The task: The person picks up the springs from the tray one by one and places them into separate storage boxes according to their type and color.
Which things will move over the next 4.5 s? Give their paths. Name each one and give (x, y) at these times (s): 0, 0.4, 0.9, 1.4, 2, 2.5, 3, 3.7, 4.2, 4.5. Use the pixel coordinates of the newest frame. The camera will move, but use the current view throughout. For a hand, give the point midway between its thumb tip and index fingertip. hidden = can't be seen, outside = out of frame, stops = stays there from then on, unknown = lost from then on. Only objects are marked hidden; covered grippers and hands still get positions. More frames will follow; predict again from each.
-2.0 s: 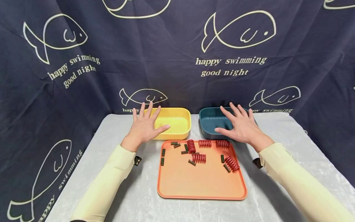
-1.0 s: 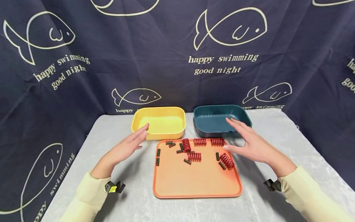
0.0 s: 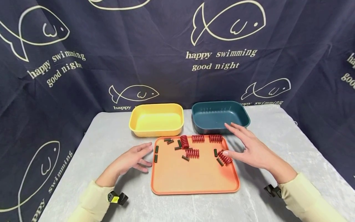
left hand: (155, 147) (156, 151) (157, 153) stops
right hand: (228, 139) (228, 140) (228, 140) (228, 141) (226, 147) (224, 155) (225, 149) (224, 142) stops

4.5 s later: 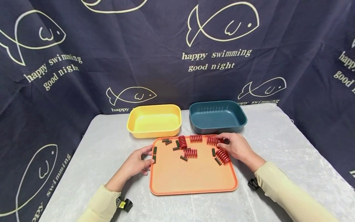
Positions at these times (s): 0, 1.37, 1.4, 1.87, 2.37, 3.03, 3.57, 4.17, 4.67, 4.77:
red coil spring: (214, 142) (225, 130) (226, 130) (220, 117) (200, 112) (171, 116) (163, 126) (165, 128) (173, 128) (173, 128)
right hand: (220, 141) (233, 129) (233, 128) (227, 116) (206, 110) (177, 115) (166, 124) (165, 124) (168, 120) (171, 119)

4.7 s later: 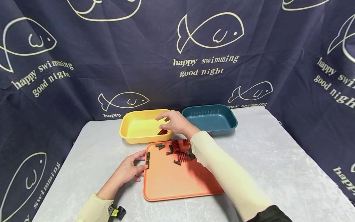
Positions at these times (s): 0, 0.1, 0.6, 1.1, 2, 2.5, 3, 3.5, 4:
red coil spring: (215, 159) (215, 159) (215, 159) (215, 159) (215, 156) (216, 156) (214, 155) (210, 145) (195, 130)
right hand: (161, 124) (164, 123) (187, 125) (204, 136) (214, 158) (213, 158) (212, 158) (209, 147) (195, 129)

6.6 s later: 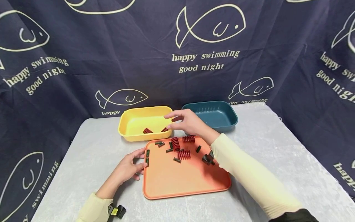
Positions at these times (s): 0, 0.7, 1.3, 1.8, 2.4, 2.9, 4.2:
red coil spring: (189, 139) (189, 139) (189, 141) (190, 148) (192, 146) (189, 139) (161, 118)
right hand: (169, 123) (189, 136) (194, 142) (193, 148) (195, 146) (192, 138) (163, 117)

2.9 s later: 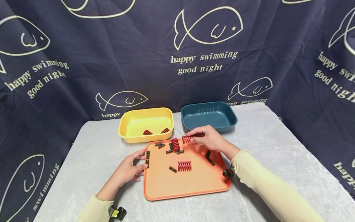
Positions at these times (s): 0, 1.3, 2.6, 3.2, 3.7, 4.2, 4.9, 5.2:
red coil spring: (188, 139) (161, 119) (157, 130) stops
right hand: (192, 139) (163, 119) (159, 125) (174, 135) (179, 141) (177, 144) (177, 144) (176, 141)

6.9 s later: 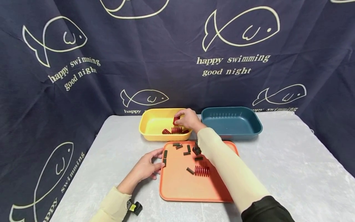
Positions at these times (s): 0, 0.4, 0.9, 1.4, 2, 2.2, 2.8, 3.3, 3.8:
red coil spring: (202, 171) (202, 171) (202, 171) (202, 171) (202, 171) (202, 171) (203, 171) (202, 163) (195, 139)
right hand: (177, 120) (177, 122) (178, 121) (192, 132) (209, 161) (208, 167) (205, 172) (205, 163) (198, 140)

